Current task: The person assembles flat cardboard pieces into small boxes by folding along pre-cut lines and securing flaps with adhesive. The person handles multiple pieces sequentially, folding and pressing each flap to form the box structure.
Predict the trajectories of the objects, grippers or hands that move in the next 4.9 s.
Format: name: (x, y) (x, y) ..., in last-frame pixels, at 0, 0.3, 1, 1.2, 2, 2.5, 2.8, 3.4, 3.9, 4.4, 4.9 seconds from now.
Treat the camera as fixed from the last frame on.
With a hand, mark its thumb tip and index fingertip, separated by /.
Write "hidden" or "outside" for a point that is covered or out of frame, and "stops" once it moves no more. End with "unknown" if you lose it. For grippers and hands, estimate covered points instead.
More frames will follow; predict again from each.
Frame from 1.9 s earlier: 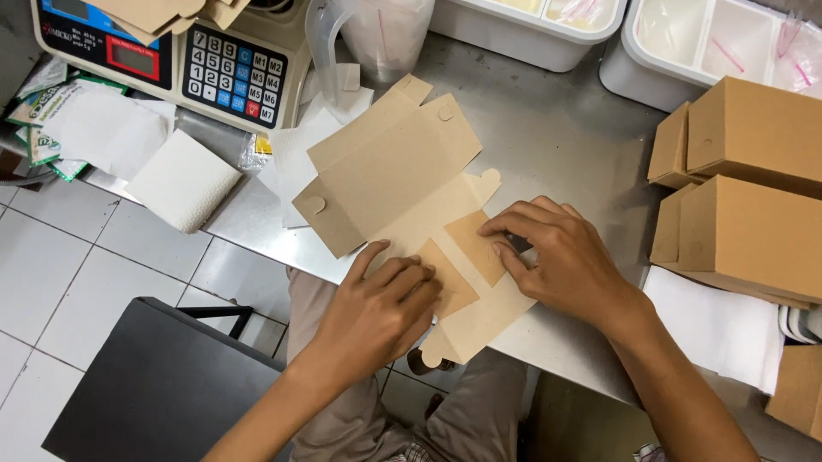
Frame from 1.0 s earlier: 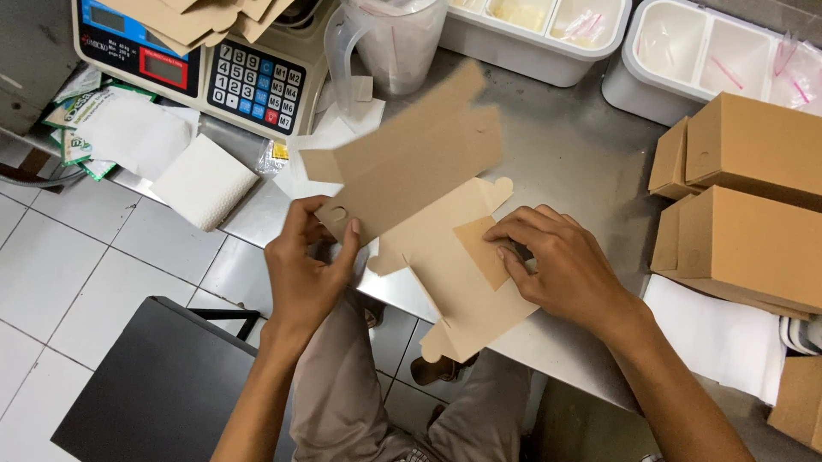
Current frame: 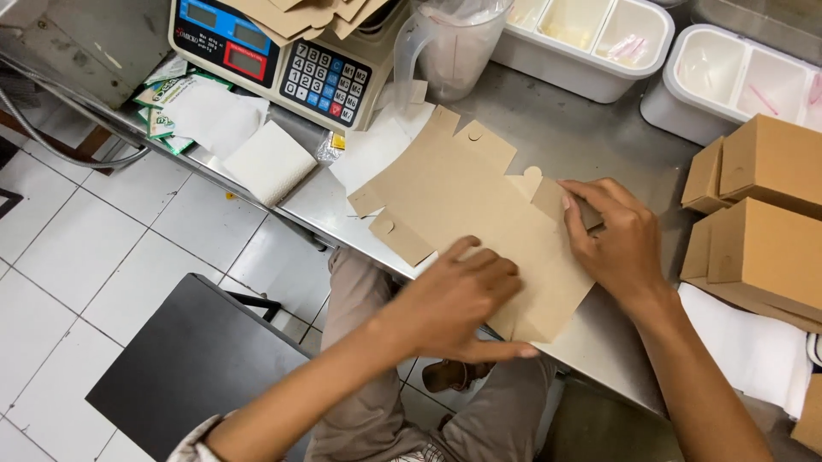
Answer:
flat die-cut cardboard box blank: (471, 225) (471, 217) (465, 210) (462, 210) (463, 202) (461, 200) (461, 198) (463, 200) stops
left hand: (533, 357)/(510, 295) (556, 346)/(529, 275) (498, 281)/(554, 242) (499, 283)/(529, 255) (513, 262)/(537, 238) (514, 261)/(536, 235) (516, 262)/(539, 235) (521, 262)/(543, 234) (518, 261)/(542, 233) (516, 262)/(536, 242) (511, 266)/(536, 243)
right hand: (570, 198)/(562, 188) (571, 207)/(569, 191) (596, 191)/(586, 182) (584, 198)/(571, 190) (570, 241)/(577, 240) (535, 274)/(552, 275) (512, 301)/(547, 290) (530, 271)/(557, 268) (571, 230)/(596, 243) (550, 259)/(563, 266) (522, 298)/(534, 298)

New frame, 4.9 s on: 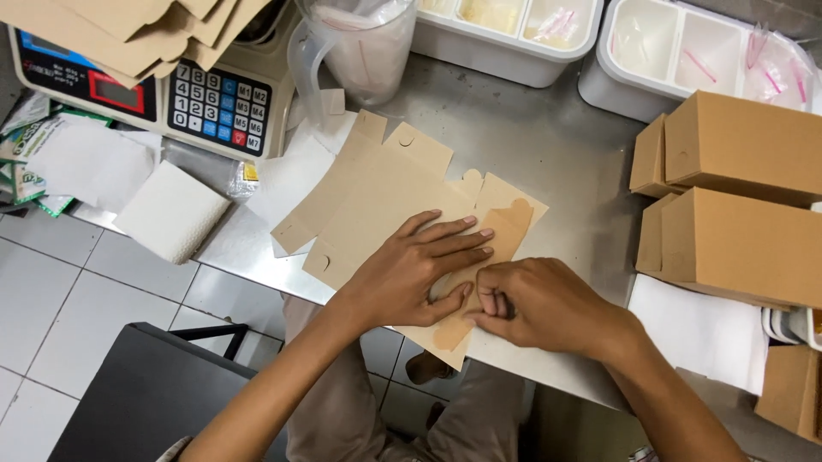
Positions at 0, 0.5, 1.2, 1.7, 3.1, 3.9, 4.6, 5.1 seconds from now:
flat die-cut cardboard box blank: (408, 227) (409, 227) (406, 229) (405, 229) (414, 243) (451, 247) (470, 230) (469, 226)
left hand: (467, 289)/(490, 259) (468, 289)/(491, 258) (469, 289)/(492, 258) (469, 289)/(491, 259) (483, 320)/(495, 251) (466, 360)/(538, 343) (495, 396)/(509, 329) (500, 396)/(505, 325)
right hand: (483, 319)/(496, 319) (486, 316)/(498, 315) (525, 255)/(535, 261) (535, 248)/(538, 253) (539, 238)/(541, 244) (566, 297)/(558, 287) (518, 354)/(512, 325) (509, 344)/(521, 287)

